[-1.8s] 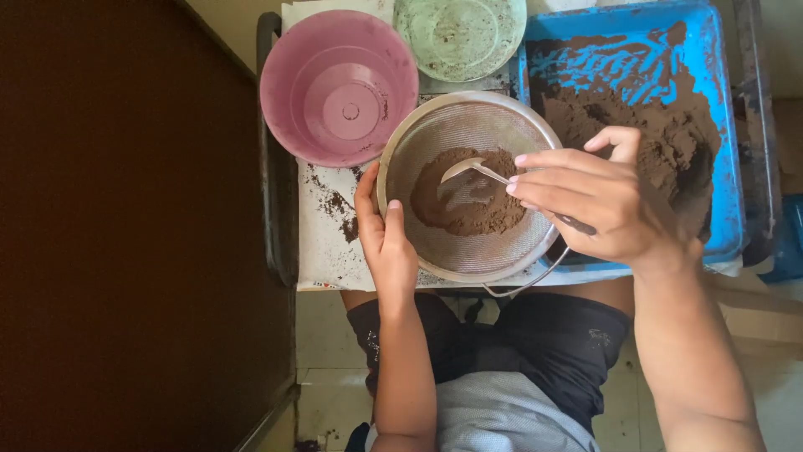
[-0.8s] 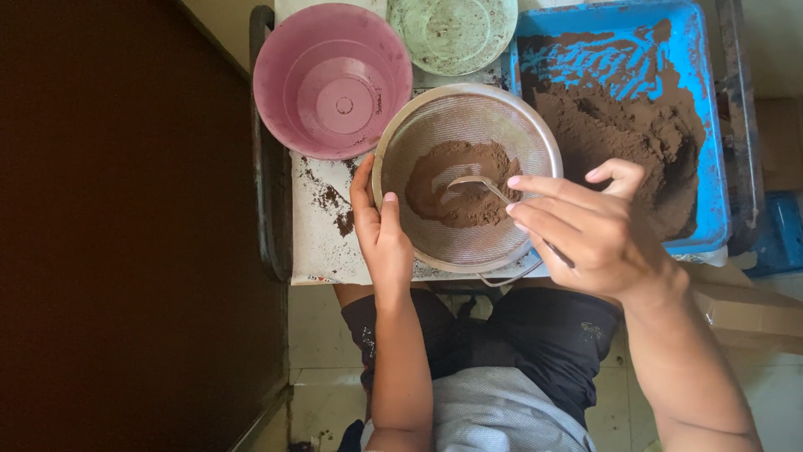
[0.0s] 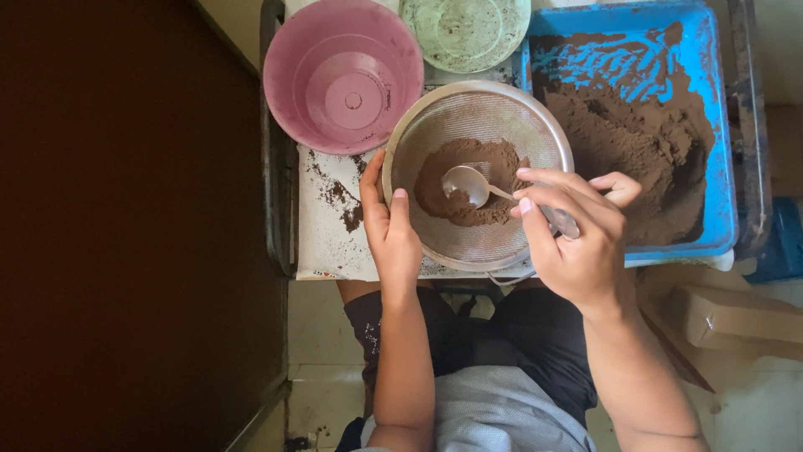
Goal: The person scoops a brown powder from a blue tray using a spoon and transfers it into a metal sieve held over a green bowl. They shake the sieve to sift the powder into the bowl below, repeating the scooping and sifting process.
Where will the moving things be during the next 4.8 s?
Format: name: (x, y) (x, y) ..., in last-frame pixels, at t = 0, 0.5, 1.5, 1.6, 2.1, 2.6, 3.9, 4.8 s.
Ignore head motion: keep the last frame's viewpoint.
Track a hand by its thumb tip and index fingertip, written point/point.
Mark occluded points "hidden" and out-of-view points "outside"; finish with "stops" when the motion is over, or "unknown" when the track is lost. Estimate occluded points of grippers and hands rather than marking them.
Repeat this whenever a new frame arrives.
metal spoon: (504, 196) (522, 200) (593, 231) (607, 220) (516, 220) (528, 237) (443, 218) (435, 191)
right hand: (536, 195)/(518, 214) (559, 213)/(540, 214) (628, 219)/(622, 237) (643, 210)/(637, 226) (534, 242)/(530, 256) (546, 223)/(540, 246) (438, 227)/(438, 234) (428, 223)/(422, 222)

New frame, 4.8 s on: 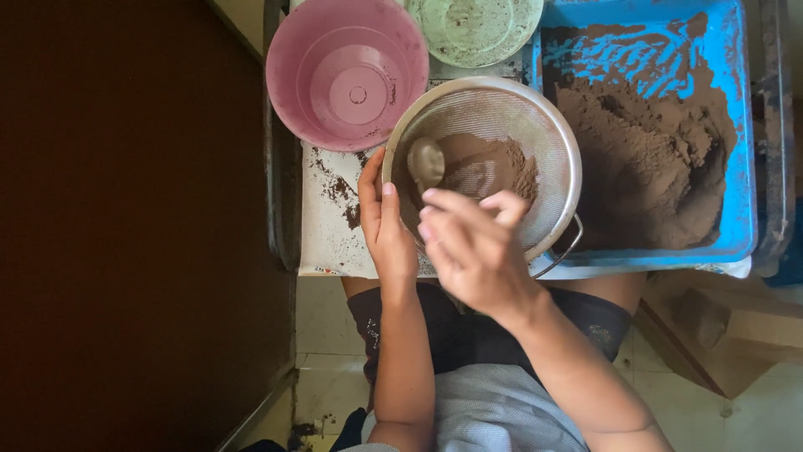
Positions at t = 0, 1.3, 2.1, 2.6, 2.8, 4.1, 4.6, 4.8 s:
metal spoon: (434, 191) (447, 217) (464, 227) (555, 220) (525, 231) (575, 144) (536, 119) (537, 182)
right hand: (427, 224)/(420, 223) (457, 238)/(448, 231) (474, 250)/(466, 238) (583, 235)/(564, 249) (552, 248)/(544, 262) (594, 135)/(589, 162) (569, 119)/(558, 149) (576, 230)/(551, 225)

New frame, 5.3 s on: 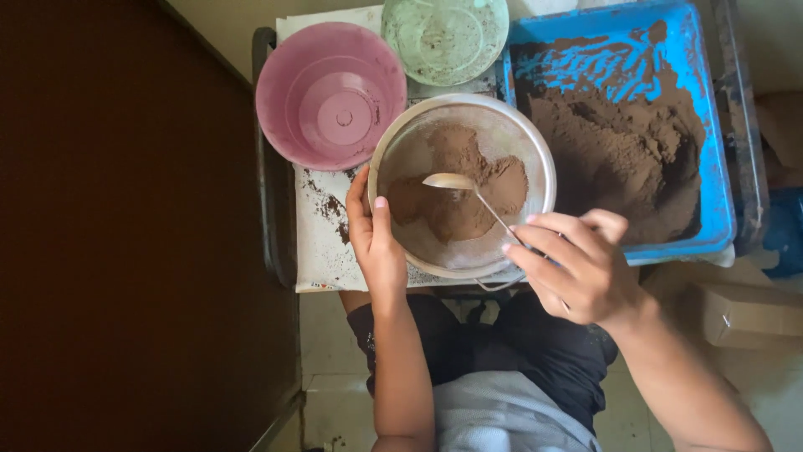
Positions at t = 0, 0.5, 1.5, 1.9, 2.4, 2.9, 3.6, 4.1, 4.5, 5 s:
metal spoon: (497, 217) (509, 198) (494, 178) (492, 173) (487, 181) (504, 194) (505, 214) (520, 228) (523, 224) (520, 239)
right hand: (530, 249)/(504, 254) (545, 239)/(516, 237) (527, 204)/(492, 203) (524, 206)/(491, 206) (514, 191)/(488, 197) (532, 207)/(506, 213) (532, 229)/(510, 239) (542, 237)/(519, 245) (553, 238)/(530, 248) (539, 253)/(522, 267)

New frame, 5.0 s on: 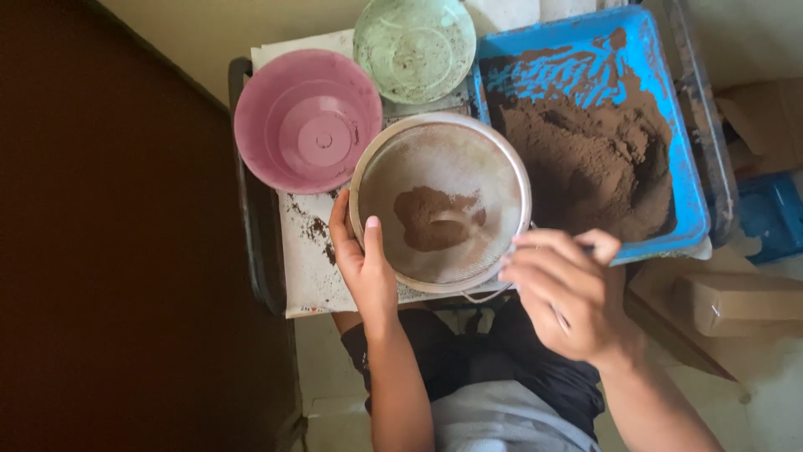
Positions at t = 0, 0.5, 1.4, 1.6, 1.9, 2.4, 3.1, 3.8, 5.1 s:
metal spoon: (499, 254) (501, 252) (485, 212) (524, 214) (533, 231) (483, 234) (473, 235) (478, 236) (501, 220)
right hand: (519, 267)/(504, 281) (523, 271)/(507, 281) (509, 232)/(488, 239) (550, 245)/(534, 249) (555, 245)/(547, 258) (511, 253)/(491, 255) (502, 256)/(483, 262) (504, 252)/(480, 256) (531, 242)/(507, 236)

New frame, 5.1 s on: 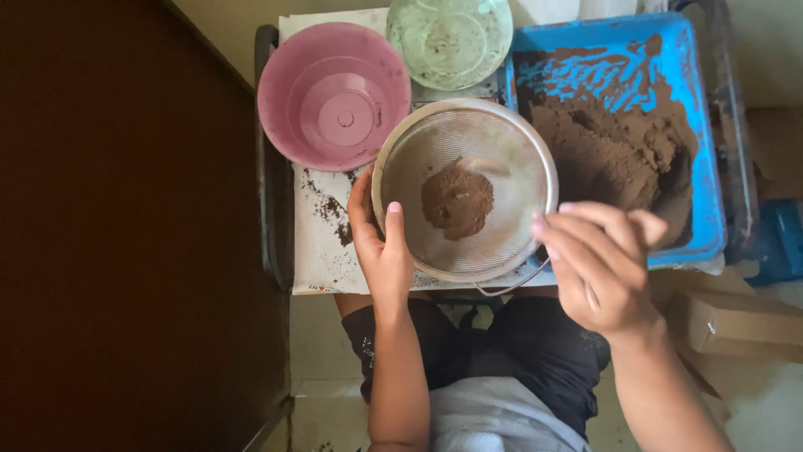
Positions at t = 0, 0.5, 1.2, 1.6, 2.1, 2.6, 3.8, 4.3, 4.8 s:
metal spoon: (529, 211) (498, 193) (505, 200) (505, 220) (524, 225) (536, 221) (529, 226) (569, 213) (532, 202)
left hand: (390, 205)/(365, 172) (396, 204)/(370, 173) (394, 203)/(370, 173) (396, 202)/(371, 173) (396, 204)/(371, 175) (392, 203)/(373, 174) (394, 218)/(378, 208) (390, 229)/(374, 211) (389, 229)/(371, 212)
right hand: (559, 235)/(534, 228) (519, 216)/(497, 217) (536, 216)/(508, 215) (524, 236)/(504, 236) (542, 239)/(524, 240) (560, 239)/(537, 242) (554, 244)/(535, 252) (587, 238)/(564, 237) (560, 236)/(534, 225)

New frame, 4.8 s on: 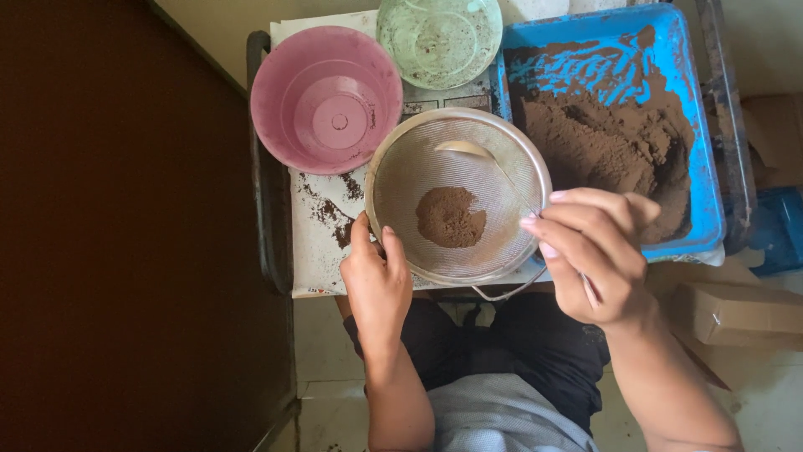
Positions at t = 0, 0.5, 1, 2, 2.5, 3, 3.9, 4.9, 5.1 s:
metal spoon: (523, 201) (509, 203) (545, 201) (536, 258) (539, 239) (528, 235) (504, 228) (573, 195) (593, 200)
round metal mesh sieve: (458, 196) (460, 200) (461, 195) (457, 184) (459, 185) (458, 187) (461, 187) (463, 183) (465, 180)
left hand: (385, 232)/(367, 215) (379, 233)/(369, 217) (383, 231)/(363, 210) (380, 225)/(357, 203) (383, 225)/(364, 203) (383, 224)/(364, 202) (384, 222)/(368, 199) stops
right hand: (553, 234)/(527, 224) (525, 216)/(510, 224) (580, 236)/(554, 230) (576, 293)/(548, 287) (580, 266)/(551, 259) (572, 265)/(547, 258) (539, 260)/(514, 251) (609, 251)/(578, 234) (637, 260)/(608, 255)

